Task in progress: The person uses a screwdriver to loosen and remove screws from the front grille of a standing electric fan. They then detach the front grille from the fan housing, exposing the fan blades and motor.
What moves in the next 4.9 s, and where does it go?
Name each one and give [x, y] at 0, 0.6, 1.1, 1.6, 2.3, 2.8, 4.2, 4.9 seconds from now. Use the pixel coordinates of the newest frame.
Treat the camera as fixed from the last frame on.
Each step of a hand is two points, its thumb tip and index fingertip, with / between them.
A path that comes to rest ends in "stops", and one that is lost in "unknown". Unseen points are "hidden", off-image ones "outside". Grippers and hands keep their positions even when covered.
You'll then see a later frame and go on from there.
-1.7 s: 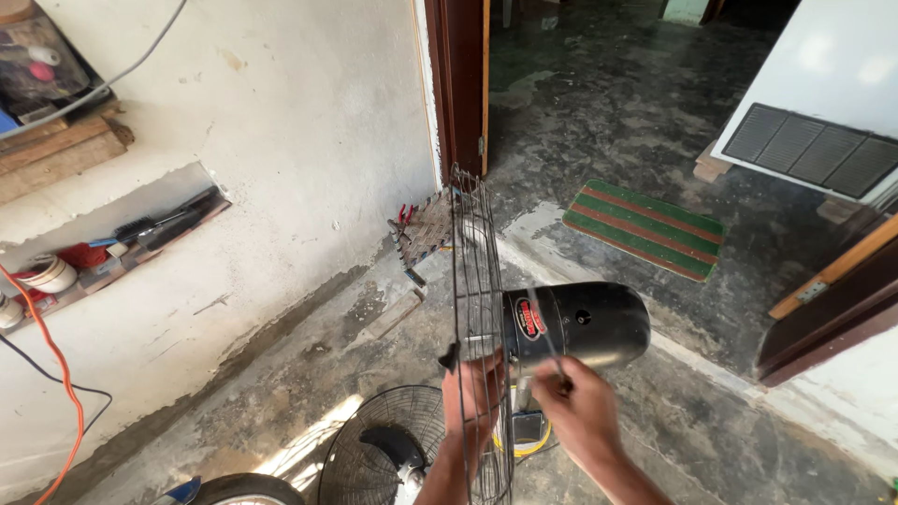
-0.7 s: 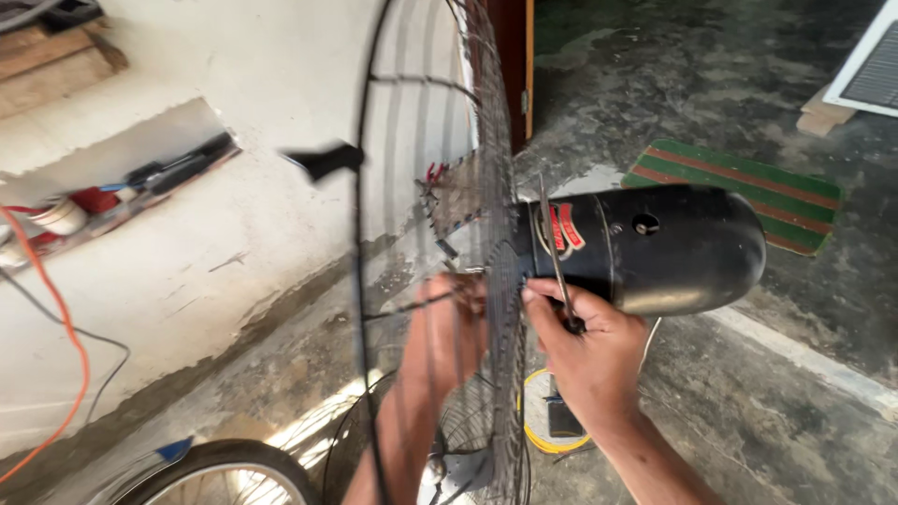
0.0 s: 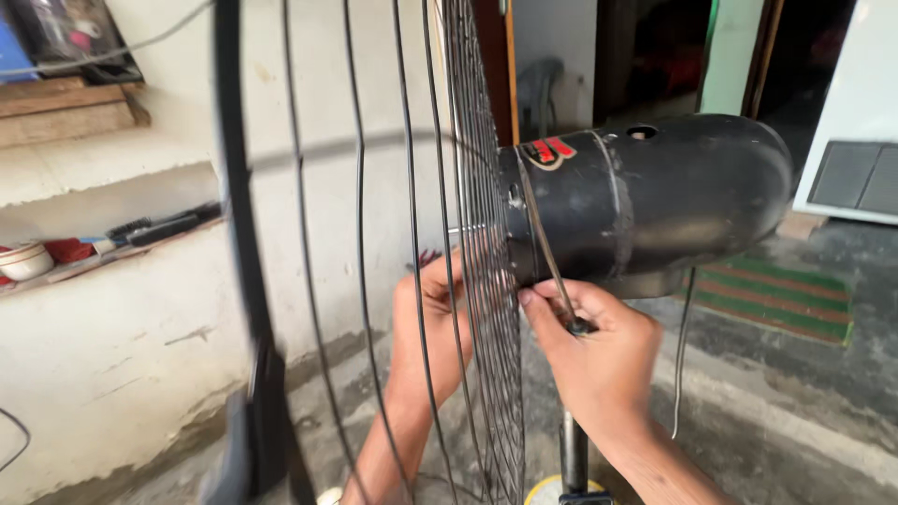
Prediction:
yellow and black screwdriver: [568, 306] [559, 295] [569, 295] [562, 297] [574, 303] [568, 303] [559, 377] [566, 398]
black wire fan grille: [414, 238] [445, 247] [457, 249] [453, 249] [455, 252] [455, 258] [456, 232] [455, 234]
left hand: [500, 281]/[506, 253] [503, 280]/[508, 281] [510, 286]/[506, 275] [504, 279]/[502, 267] [502, 282]/[505, 272] [508, 289]/[510, 297] [519, 284]/[518, 273] [518, 286]/[515, 277]
right hand: [532, 294]/[537, 287] [527, 292]/[529, 296] [530, 293]/[523, 299] [523, 290]/[516, 294] [526, 295]/[518, 298] [528, 297]/[518, 306] [560, 392]/[564, 370] [565, 400]/[564, 378]

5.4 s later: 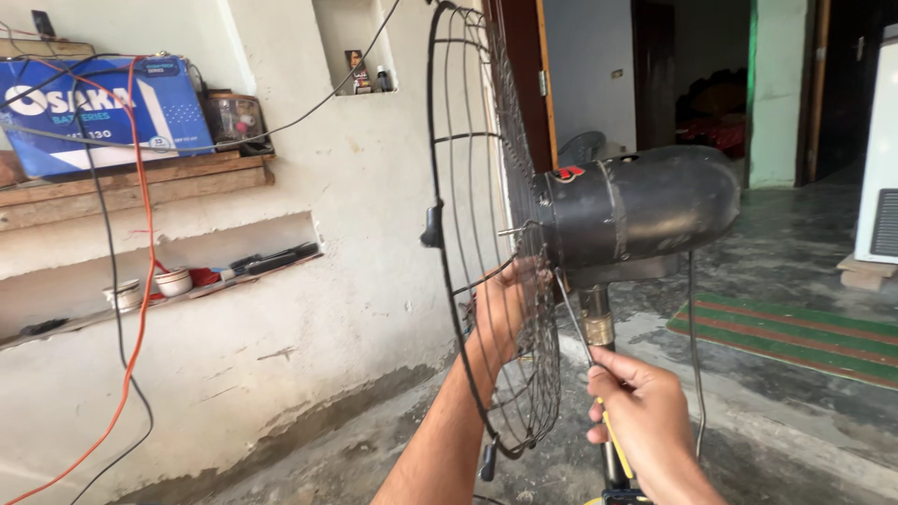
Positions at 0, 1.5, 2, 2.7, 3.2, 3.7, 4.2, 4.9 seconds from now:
yellow and black screwdriver: [596, 379] [597, 360] [599, 377] [601, 368] [595, 363] [598, 346] [604, 374] [601, 382]
right hand: [589, 370]/[588, 352] [591, 345]/[576, 348] [578, 347]/[575, 349] [572, 324]/[575, 325] [572, 313]/[571, 312] [581, 307]/[587, 300] [574, 311]/[579, 291] [567, 282]/[564, 269]

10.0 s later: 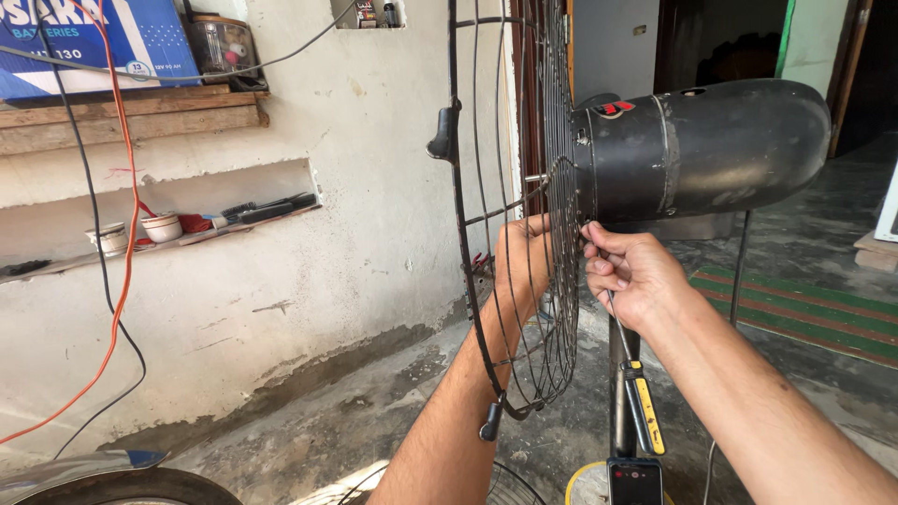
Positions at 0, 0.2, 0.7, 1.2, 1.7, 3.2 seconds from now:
yellow and black screwdriver: [627, 348] [624, 347] [628, 345] [618, 343] [616, 326] [696, 310]
black wire fan grille: [519, 182] [519, 183] [519, 185] [516, 183] [507, 176] [523, 161]
left hand: [565, 228]/[576, 229] [565, 229]/[575, 229] [565, 228]/[575, 225] [565, 229]/[575, 228] [550, 235]/[568, 223] [675, 188]/[688, 164]
right hand: [595, 226]/[590, 235] [593, 225]/[588, 234] [585, 227]/[586, 230] [588, 229]/[586, 231] [605, 240]/[593, 228] [676, 236]/[658, 221]

